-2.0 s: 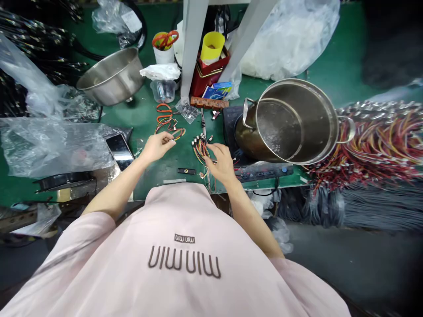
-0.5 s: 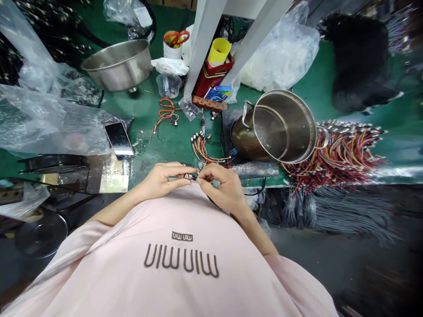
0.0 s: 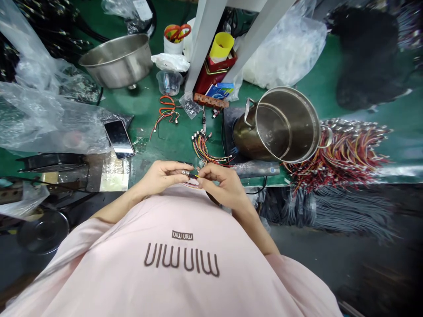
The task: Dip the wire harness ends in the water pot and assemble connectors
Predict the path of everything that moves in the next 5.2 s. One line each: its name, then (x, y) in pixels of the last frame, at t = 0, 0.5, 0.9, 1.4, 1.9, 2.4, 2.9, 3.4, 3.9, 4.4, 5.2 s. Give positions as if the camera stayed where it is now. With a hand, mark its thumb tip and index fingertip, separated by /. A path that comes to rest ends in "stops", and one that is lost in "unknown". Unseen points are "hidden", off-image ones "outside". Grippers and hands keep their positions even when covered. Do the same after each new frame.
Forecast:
multicolored wire harness with metal connector: (202, 179) (201, 181) (201, 182) (200, 179) (199, 176) (198, 177) (197, 177) (197, 181) (196, 149) (210, 165) (195, 183)
left hand: (190, 180)/(193, 170) (187, 168)/(190, 162) (187, 170)/(190, 164) (190, 167)/(189, 165) (186, 157)/(183, 165) (188, 159)/(184, 167) (187, 160)/(184, 165) (187, 159)/(186, 161) (169, 130)/(165, 141) (187, 146)/(180, 156) (188, 165)/(183, 172)
right hand: (200, 180)/(199, 183) (199, 177)/(198, 170) (201, 176)/(199, 176) (197, 178)/(196, 176) (201, 174)/(199, 177) (200, 170)/(198, 175) (195, 170)/(194, 172) (192, 168)/(192, 170) (206, 155)/(199, 153) (231, 176)/(221, 168) (194, 176)/(189, 179)

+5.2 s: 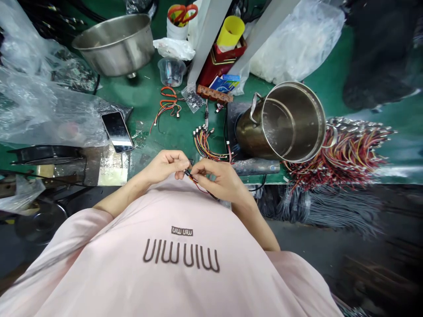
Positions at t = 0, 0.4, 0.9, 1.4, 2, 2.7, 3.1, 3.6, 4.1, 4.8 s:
multicolored wire harness with metal connector: (198, 182) (197, 180) (196, 175) (201, 171) (199, 171) (199, 170) (200, 171) (196, 170) (197, 174) (203, 172)
left hand: (191, 163)/(186, 170) (189, 160)/(187, 167) (191, 155)/(188, 163) (191, 155)/(186, 164) (190, 158)/(187, 166) (189, 157)/(189, 161) (190, 158)/(187, 164) (190, 155)/(185, 164) (191, 156)/(189, 161) (190, 157)/(188, 162)
right hand: (197, 175)/(192, 178) (202, 176)/(193, 180) (195, 173)/(194, 175) (200, 169)/(197, 173) (198, 167)/(195, 172) (198, 167)/(195, 171) (198, 169)/(194, 173) (194, 169)/(192, 168) (196, 169)/(194, 165) (205, 178)/(211, 190)

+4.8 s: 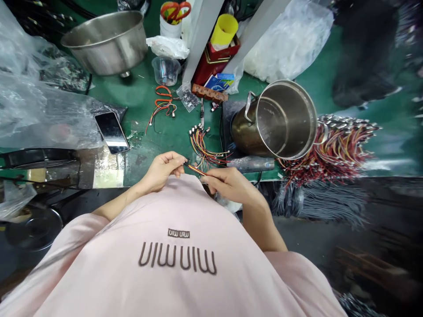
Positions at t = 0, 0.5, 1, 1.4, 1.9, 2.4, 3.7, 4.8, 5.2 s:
multicolored wire harness with metal connector: (200, 173) (205, 149) hidden hidden hidden hidden hidden hidden hidden
multicolored wire harness with metal connector: (159, 108) (159, 108) (159, 107) (166, 114) (189, 152) (195, 168) (195, 174) (199, 180) (200, 178)
left hand: (187, 158)/(185, 163) (177, 149)/(175, 149) (180, 115)/(173, 111) (174, 120)/(172, 119) (177, 161)/(175, 157) (175, 156)/(174, 157) (193, 168)/(189, 170) (193, 175)/(197, 170) (190, 176)/(194, 168)
right hand: (202, 178)/(209, 190) (208, 142)/(209, 144) (207, 147)/(207, 145) (210, 146)/(207, 143) (182, 166)/(170, 134) (213, 174)/(203, 175) (196, 175)/(191, 177) (196, 177)/(196, 181) (200, 179)/(198, 181)

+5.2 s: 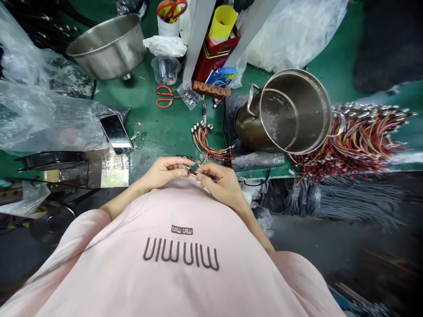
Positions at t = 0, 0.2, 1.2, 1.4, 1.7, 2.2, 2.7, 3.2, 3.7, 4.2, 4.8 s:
multicolored wire harness with metal connector: (195, 174) (196, 175) (196, 178) (199, 179) (204, 176) (202, 176) (198, 162) (200, 159) (209, 175) (218, 173) (223, 175)
left hand: (188, 174)/(193, 166) (190, 176)/(195, 167) (191, 178)/(194, 169) (190, 172)/(192, 167) (189, 168)/(190, 168) (190, 169)/(192, 168) (174, 152)/(177, 154) (164, 150)/(168, 149) (200, 175)/(202, 173) (213, 172)/(203, 180) (191, 174)/(182, 179)
right hand: (199, 176)/(197, 178) (197, 175)/(196, 179) (193, 174)/(195, 177) (196, 175)/(197, 175) (197, 178)/(197, 179) (196, 175)/(195, 177) (222, 167)/(210, 167) (230, 176)/(219, 167) (218, 178)/(205, 162) (228, 176)/(214, 168) (276, 176)/(266, 166)

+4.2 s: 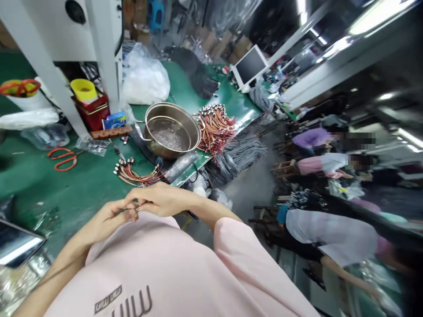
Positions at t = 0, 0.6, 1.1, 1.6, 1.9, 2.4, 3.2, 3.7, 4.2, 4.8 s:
multicolored wire harness with metal connector: (137, 208) (139, 208) (137, 218) (130, 220) (133, 224) (133, 223) (122, 215) (116, 204) (126, 216) (125, 222)
left hand: (133, 210)/(132, 221) (115, 226)/(114, 235) (137, 226)/(131, 234) (123, 224)/(129, 212) (119, 221)/(125, 211) (121, 219)/(125, 212) (105, 213)/(110, 215) (81, 207)/(90, 213) (114, 215)/(116, 212) (111, 219)/(118, 216)
right hand: (141, 206)/(126, 209) (163, 188)/(157, 184) (139, 227)/(125, 208) (134, 216)/(127, 214) (130, 222)/(130, 227) (130, 220)/(128, 222) (128, 211)/(126, 211) (127, 203)/(124, 203) (127, 214)/(120, 209) (127, 220)/(122, 226)

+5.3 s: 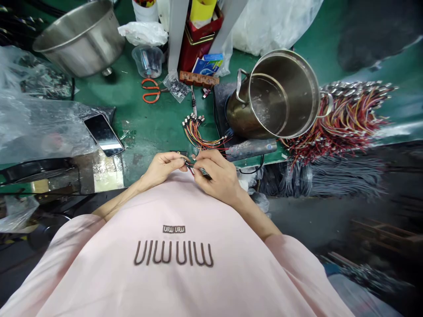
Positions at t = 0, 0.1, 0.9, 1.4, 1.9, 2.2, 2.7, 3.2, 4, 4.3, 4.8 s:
multicolored wire harness with metal connector: (197, 169) (198, 169) (196, 167) (189, 152) (190, 145) (186, 142) (187, 158) (197, 167) (202, 168) (213, 166) (203, 160)
left hand: (186, 161)/(186, 164) (185, 161)/(186, 164) (181, 157)/(184, 157) (160, 135)/(161, 145) (152, 127)/(154, 138) (146, 124)/(150, 136) (159, 146)/(160, 145) (197, 169)/(198, 173) (181, 172)/(182, 177) (178, 167)/(182, 168) (181, 165)/(184, 153)
right hand: (197, 167)/(194, 172) (196, 166)/(193, 171) (204, 165)/(201, 162) (211, 159)/(201, 154) (216, 156)/(204, 145) (217, 158)/(206, 151) (216, 167)/(212, 155) (203, 167)/(194, 162) (225, 166)/(223, 164) (252, 167)/(256, 165) (230, 165)/(236, 164)

